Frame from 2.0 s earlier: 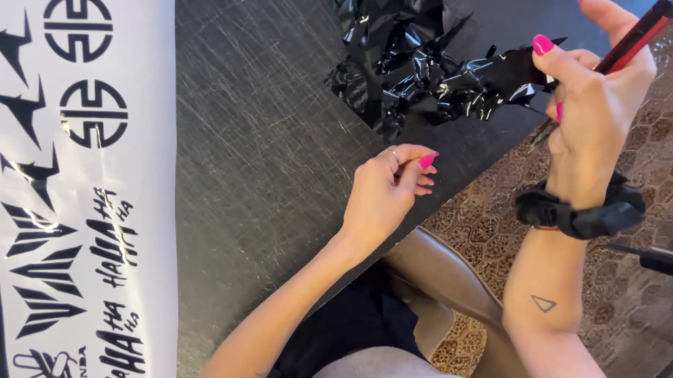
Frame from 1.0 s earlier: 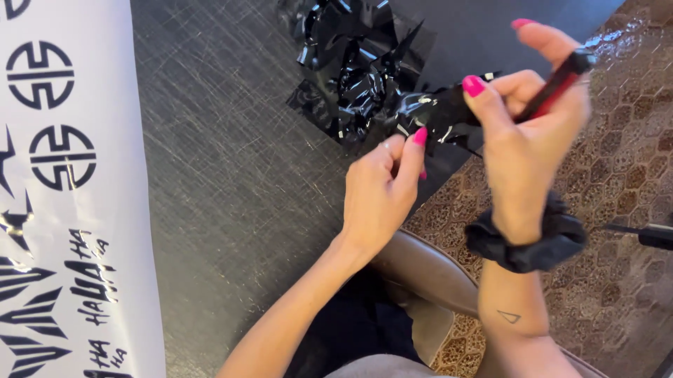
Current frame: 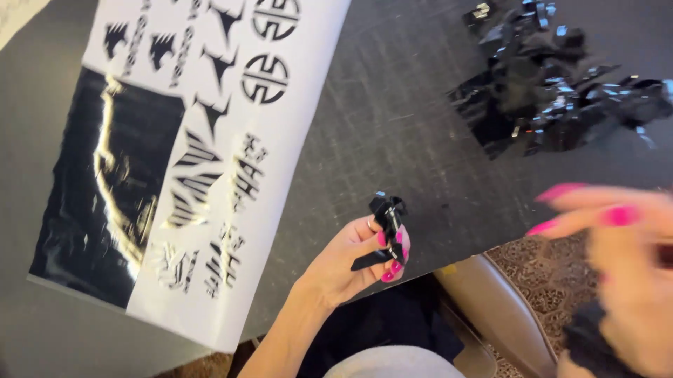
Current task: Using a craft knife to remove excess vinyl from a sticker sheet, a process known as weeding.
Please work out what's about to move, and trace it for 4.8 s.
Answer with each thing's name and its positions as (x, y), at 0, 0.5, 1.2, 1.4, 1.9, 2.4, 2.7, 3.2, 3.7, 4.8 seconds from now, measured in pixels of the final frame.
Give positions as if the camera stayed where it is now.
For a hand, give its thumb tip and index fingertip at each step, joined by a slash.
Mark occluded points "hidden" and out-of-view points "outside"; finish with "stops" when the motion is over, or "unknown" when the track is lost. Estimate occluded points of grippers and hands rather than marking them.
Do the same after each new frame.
red and black craft knife: (649, 190) (451, 237) (425, 298) (430, 278) (423, 281) (447, 345) (426, 350) (433, 331) (450, 305) (587, 287)
small wad of black vinyl: (387, 223) (365, 236) (346, 233) (355, 233) (354, 234) (362, 240) (367, 243) (370, 234) (374, 232) (396, 242)
left hand: (394, 234)/(393, 246) (359, 242)/(348, 252) (339, 245)/(330, 249) (349, 247)/(340, 248) (351, 245)/(344, 251) (356, 251)/(351, 252) (359, 254)/(361, 255) (363, 255)/(357, 254) (367, 249)/(356, 251) (387, 252)/(372, 233)
right hand: (568, 200)/(517, 228) (393, 229)/(379, 236) (375, 249)/(363, 244) (378, 241)/(372, 236) (379, 245)/(369, 235) (385, 275)/(375, 268) (384, 270)/(375, 264) (391, 258)/(382, 251) (412, 236)/(399, 236) (486, 252)/(473, 242)

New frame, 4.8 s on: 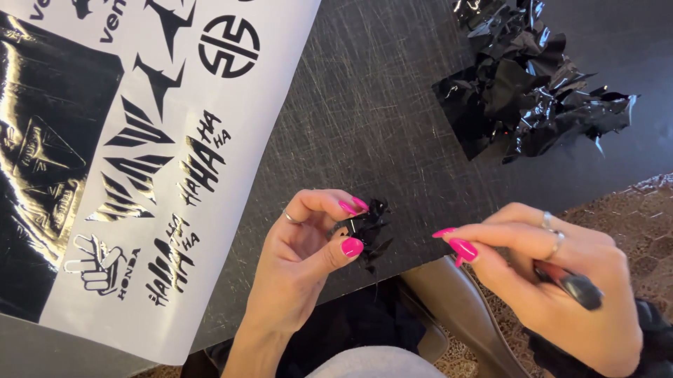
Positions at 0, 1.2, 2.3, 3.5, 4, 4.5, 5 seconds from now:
red and black craft knife: (559, 279) (507, 239) (343, 239) (345, 253) (500, 178) (525, 213) (544, 238)
small wad of black vinyl: (367, 230) (391, 238) (283, 266) (299, 262) (406, 183) hidden hidden
tiny black vinyl piece: hidden hidden hidden (270, 240) (240, 184) (220, 192) (265, 202)
left hand: (356, 241)/(340, 219) (372, 242)/(370, 217) (221, 283)/(237, 273) (244, 234)/(254, 243) (217, 175)/(232, 187) (197, 191)/(226, 185) (246, 206)/(264, 203)
right hand: (459, 242)/(447, 231) (426, 226)/(429, 221) (281, 230)/(283, 240) (295, 235)/(293, 234) (425, 142)/(420, 141) (581, 103)/(581, 79) (529, 237)/(499, 228)

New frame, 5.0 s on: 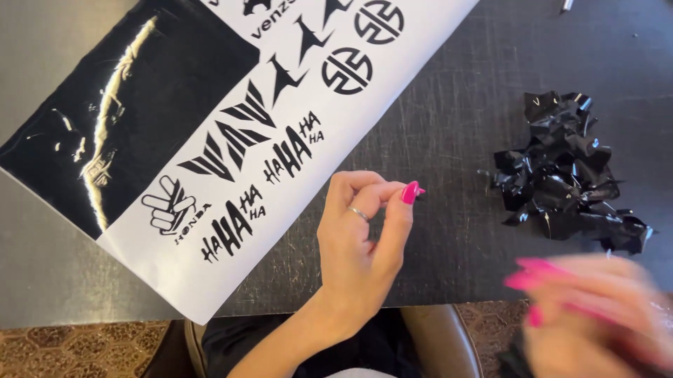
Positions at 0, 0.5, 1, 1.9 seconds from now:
red and black craft knife: (589, 313) (513, 284) (527, 287) (538, 277)
tiny black vinyl piece: (419, 196) (445, 223) (464, 221) (473, 224)
left hand: (407, 194)/(411, 197) (436, 213)/(441, 202) (454, 219)/(460, 208) (454, 225)/(460, 214)
right hand: (576, 307)/(544, 294) (454, 228)/(452, 220) (467, 233)/(464, 224) (490, 228)/(485, 217)

